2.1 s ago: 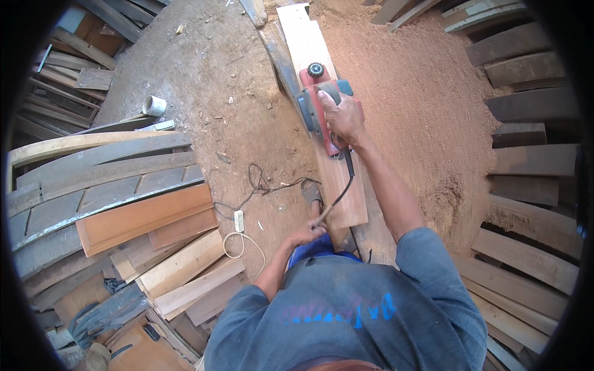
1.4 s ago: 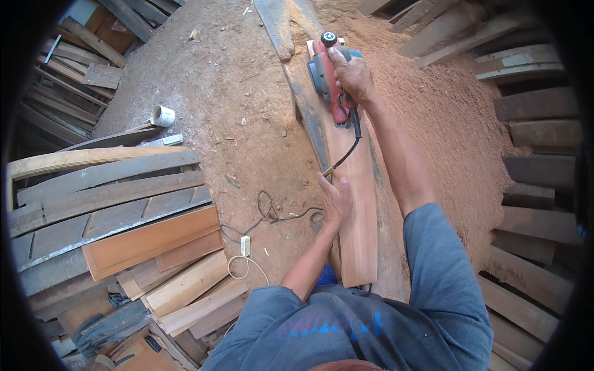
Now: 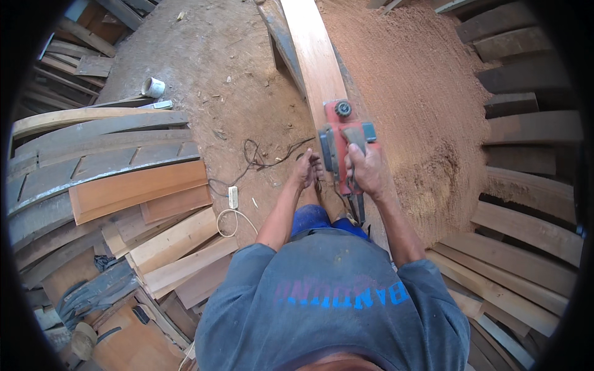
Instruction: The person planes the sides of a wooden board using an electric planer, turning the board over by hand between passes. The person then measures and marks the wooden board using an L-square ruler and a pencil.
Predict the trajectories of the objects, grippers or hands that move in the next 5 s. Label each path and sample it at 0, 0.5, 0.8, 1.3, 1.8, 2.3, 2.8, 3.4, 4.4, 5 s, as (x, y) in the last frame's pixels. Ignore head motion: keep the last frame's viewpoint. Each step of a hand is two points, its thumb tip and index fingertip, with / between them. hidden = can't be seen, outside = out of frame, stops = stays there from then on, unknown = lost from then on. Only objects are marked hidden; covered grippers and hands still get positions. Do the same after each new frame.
red and teal electric planer: (345, 147) (340, 187) (332, 145) (315, 84) (313, 42) (294, 11) outside (389, 121) (382, 190) (383, 191)
notched wooden board: (319, 79) (327, 94) (326, 82) (325, 76) (325, 76) (317, 59) (313, 43) (322, 66) (316, 87) (319, 88)
left hand: (308, 148)/(320, 156) (304, 147)/(322, 153) (311, 150)/(326, 150) (333, 200)/(337, 195) (299, 125)/(295, 129) (323, 95)/(308, 92) (326, 92)/(306, 90) (317, 156)/(314, 146) (300, 159)/(278, 148) (298, 163)/(279, 149)
right hand: (350, 145)/(343, 147) (340, 203)/(342, 199) (331, 153)/(334, 158) (312, 76)/(314, 88) (304, 30)/(304, 40) outside/(291, 6) outside (400, 108)/(393, 109) (377, 195)/(379, 191) (380, 195)/(382, 192)

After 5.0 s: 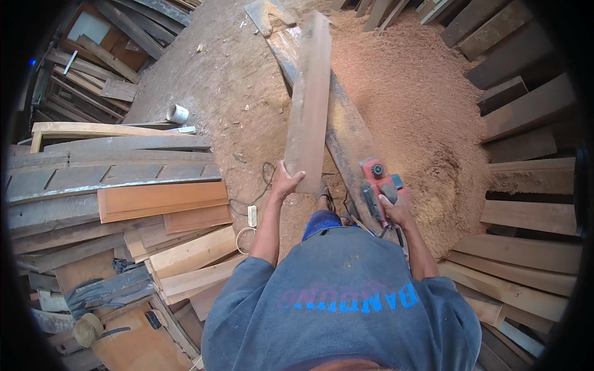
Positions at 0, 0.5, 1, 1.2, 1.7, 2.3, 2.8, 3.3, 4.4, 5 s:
red and teal electric planer: (382, 193) (381, 191) (381, 190) (381, 190) (378, 174) (353, 192) (344, 154) (336, 125) (316, 56) (306, 28)
notched wooden board: (310, 102) (314, 101) (316, 107) (318, 105) (317, 107) (321, 113) (321, 107) (316, 96) (316, 92) (320, 88)
left hand: (304, 174)/(287, 163) (336, 172)/(326, 146) (328, 111)/(319, 92) (316, 135)/(299, 123) (315, 164)/(310, 162) (308, 160)/(321, 153) (310, 183)/(318, 184) (346, 236)/(348, 231) (322, 131)/(312, 135) (328, 139)/(312, 137)
right hand: (379, 197)/(383, 195) (380, 198)/(383, 198) (381, 201)/(384, 204) (381, 202)/(385, 204) (381, 180)/(379, 181) (354, 205)/(356, 203) (343, 160)/(345, 168) (337, 122)/(338, 134) (309, 42)/(313, 56) (300, 12)/(305, 23)

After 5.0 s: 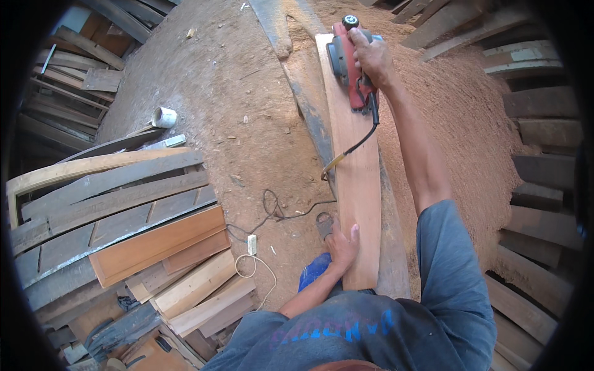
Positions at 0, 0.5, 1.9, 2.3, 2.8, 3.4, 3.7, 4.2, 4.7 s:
red and teal electric planer: (354, 61) (372, 82) (361, 262) (361, 207) (353, 110) (341, 39) (371, 109) (385, 240) (368, 301)
notched wooden board: (356, 156) (359, 161) (355, 170) (355, 170) (359, 169) (358, 145) (355, 162) (360, 183) (371, 199)
left hand: (355, 227)/(334, 215) (358, 226)/(337, 215) (346, 306)/(352, 299) (330, 258)/(324, 253) (359, 196)/(340, 186) (362, 206)/(334, 194) (360, 201)/(337, 191) (344, 244)/(355, 239) (344, 266)/(348, 265)
right hand: (351, 33)/(353, 49) (381, 54)/(372, 62) (358, 268)/(359, 262) (360, 199)/(358, 202) (349, 85)/(351, 104) (342, 9)/(340, 23) (388, 85)/(374, 89) (398, 236)/(385, 234) (366, 313)/(365, 307)

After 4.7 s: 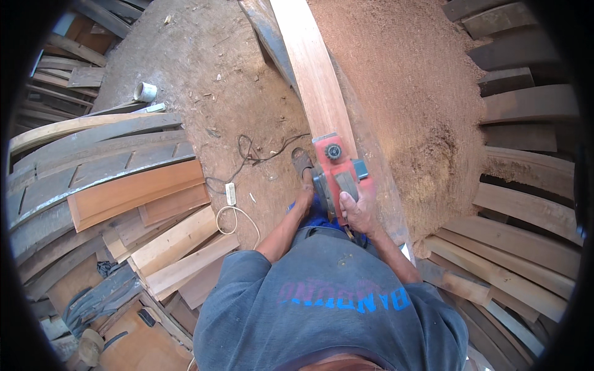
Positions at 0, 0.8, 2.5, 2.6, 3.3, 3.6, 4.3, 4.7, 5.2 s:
red and teal electric planer: (339, 178) (279, 57) outside outside (395, 178) (393, 192) (392, 189) (390, 186) (388, 187)
notched wooden board: (317, 82) (296, 58) (291, 45) (293, 47) (306, 64) (294, 65) (302, 65) (320, 71) (324, 79)
left hand: (316, 182)/(322, 182) (311, 187)/(310, 182) (313, 96)/(302, 100) (314, 96)/(305, 102) (321, 138)/(309, 134) (283, 143)/(260, 132) (280, 148)/(282, 142) (286, 157)/(259, 125) (294, 156)/(287, 146)
right hand: (340, 191)/(339, 192) (295, 75)/(299, 87) (342, 12)/(334, 19) (351, 22)/(344, 28) (386, 173)/(385, 169) (378, 185)/(380, 177) (380, 184)/(380, 185) stops

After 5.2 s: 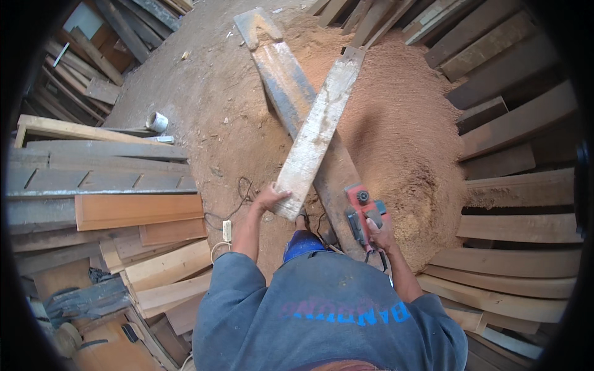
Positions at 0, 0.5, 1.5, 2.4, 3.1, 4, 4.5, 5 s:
red and teal electric planer: (366, 216) (366, 217) (376, 238) (364, 235) stops
notched wooden board: (319, 130) (296, 142) (303, 116) (300, 127) (290, 113) (301, 115) stops
left hand: (291, 195)/(286, 187) (314, 213)/(306, 211) (305, 174)/(296, 183) (317, 209)/(311, 208) (305, 227)/(296, 215) (136, 98)/(120, 96) (263, 219)/(264, 223) (263, 213)/(265, 215)
right hand: (367, 222)/(368, 221) (367, 221)/(370, 225) (376, 244)/(380, 241) (329, 195)/(328, 183) (310, 191)/(327, 157) (328, 189)/(342, 153) (332, 193)/(348, 159) (329, 191)/(343, 157)

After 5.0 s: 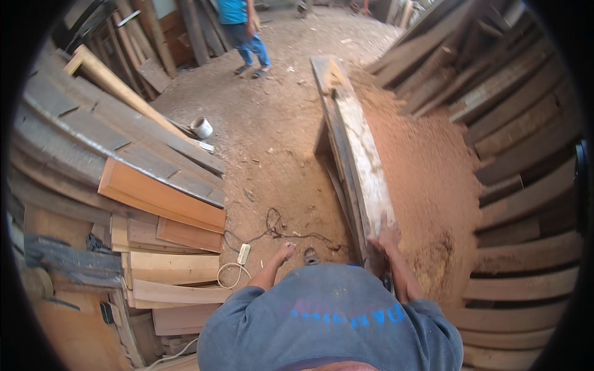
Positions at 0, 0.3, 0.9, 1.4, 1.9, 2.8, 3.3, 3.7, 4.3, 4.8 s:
notched wooden board: (363, 162) (363, 162) (363, 162) (363, 162) (363, 162) (363, 167) (347, 171) (344, 166) (345, 161) (330, 169)
left hand: (295, 245)/(296, 247) (291, 253)/(290, 256) (309, 246)/(309, 248) (308, 250)/(307, 251) (303, 253)/(302, 255) (334, 239)/(331, 238) (331, 226)/(332, 226) (318, 215)/(342, 218) (321, 210)/(351, 212) (299, 212)/(327, 213)
right hand: (368, 239)/(387, 212) (382, 226)/(402, 207) (372, 239)/(395, 215) (367, 242)/(387, 215) (369, 243)/(390, 219) (358, 247)/(383, 221) (342, 233)/(342, 236) (347, 221)/(348, 227) (354, 191)/(341, 195) (346, 180)/(330, 180)

